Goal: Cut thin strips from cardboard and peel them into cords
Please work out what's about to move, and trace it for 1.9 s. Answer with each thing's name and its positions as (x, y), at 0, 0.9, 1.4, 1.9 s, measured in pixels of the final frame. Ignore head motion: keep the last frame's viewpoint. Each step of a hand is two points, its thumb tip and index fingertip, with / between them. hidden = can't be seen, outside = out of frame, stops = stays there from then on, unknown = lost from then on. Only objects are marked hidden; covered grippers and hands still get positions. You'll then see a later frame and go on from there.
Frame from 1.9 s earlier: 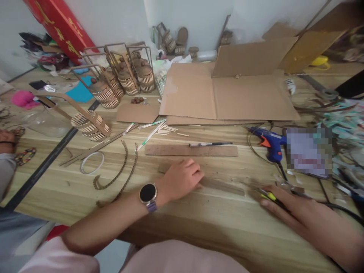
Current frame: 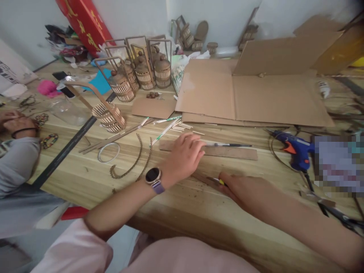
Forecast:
yellow and black utility knife: (223, 183) (215, 182) (220, 185) (226, 188)
narrow cardboard strip: (204, 179) (205, 180) (207, 180) (211, 182)
left hand: (202, 151)/(205, 147) (214, 157)/(214, 142) (213, 157)/(212, 142) (218, 161)/(218, 145)

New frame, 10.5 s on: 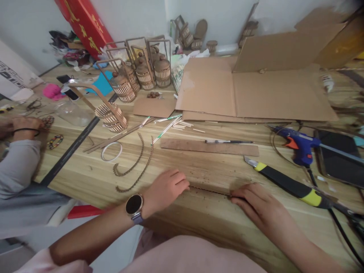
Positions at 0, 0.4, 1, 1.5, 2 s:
yellow and black utility knife: (287, 183) (287, 183) (282, 177) (259, 188) (246, 189)
left hand: (188, 185)/(183, 189) (191, 182)/(193, 184) (196, 185)/(196, 188) (195, 187)/(196, 188) (196, 188)/(197, 187)
right hand: (235, 198)/(231, 198) (234, 189)/(233, 191) (297, 194)/(292, 180) (264, 192)/(263, 194) (251, 195)/(242, 189)

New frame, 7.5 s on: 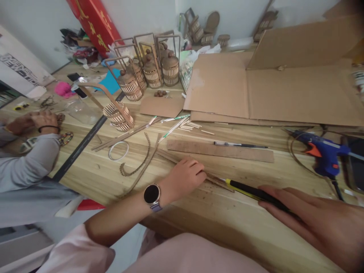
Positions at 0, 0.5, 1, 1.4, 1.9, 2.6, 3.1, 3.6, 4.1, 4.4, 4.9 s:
yellow and black utility knife: hidden hidden hidden (244, 134) (255, 146) stops
narrow cardboard strip: (196, 171) (197, 171) (192, 167) (196, 168) (196, 168) (196, 168) (196, 168) (189, 166) (190, 168) (245, 149) (242, 160)
thin cardboard strip: hidden hidden (179, 167) (188, 179) stops
left hand: (201, 176)/(200, 177) (199, 177)/(200, 178) (230, 194)/(223, 189) (340, 272)/(316, 255) (311, 268)/(316, 253) (278, 252)/(289, 232) outside/(299, 254) (248, 244)/(249, 236) (241, 255)/(243, 240) (230, 204)/(235, 196) (248, 206)/(234, 199)

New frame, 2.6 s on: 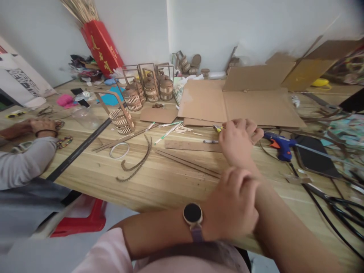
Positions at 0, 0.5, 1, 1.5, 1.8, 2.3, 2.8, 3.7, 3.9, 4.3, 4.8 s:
narrow cardboard strip: (190, 162) (190, 162) (185, 160) (186, 159) (223, 134) (222, 140) (201, 137) (211, 143) (217, 144) (221, 145) (216, 140)
left hand: (256, 210)/(262, 194) (266, 225)/(271, 212) (236, 214)/(237, 211) (232, 226)/(234, 217) (220, 183)/(223, 178) (229, 170)/(221, 176) (218, 159)/(211, 165) (218, 163)/(211, 173) (217, 171)/(215, 174) (210, 174)/(212, 176) (212, 177)/(213, 178)
right hand: (227, 130)/(224, 130) (223, 132)/(220, 135) (209, 170)/(210, 175) (211, 168)/(210, 172) (221, 155)/(222, 166) (223, 158)/(218, 163) (218, 168)/(213, 168) (221, 168)/(220, 173) (221, 168)/(219, 173) (218, 171)/(216, 174) (220, 174)/(217, 177)

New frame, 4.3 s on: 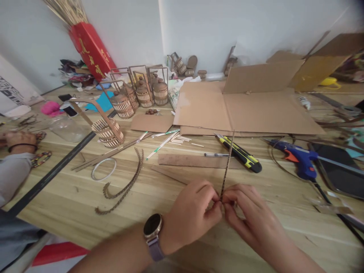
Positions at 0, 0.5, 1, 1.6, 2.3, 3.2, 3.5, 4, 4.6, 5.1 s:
narrow cardboard strip: (227, 167) (221, 161) (222, 166) (219, 168) (224, 164) (217, 168) (220, 168) (221, 164) (218, 165) (226, 163)
left hand: (215, 204)/(218, 208) (218, 209)/(219, 213) (218, 213)/(221, 214) (230, 208)/(221, 207) (220, 209)/(216, 213) (223, 198)/(228, 209) (222, 203)/(227, 214) (227, 194)/(232, 206) (221, 197)/(232, 202) (227, 192)/(234, 199)
right hand: (226, 201)/(223, 206) (228, 205)/(225, 212) (234, 206)/(232, 216) (229, 202)/(224, 202) (234, 197)/(233, 202) (230, 200)/(224, 201) (234, 197)/(230, 199) (225, 201)/(223, 198) (232, 198)/(228, 196) (223, 201)/(222, 195)

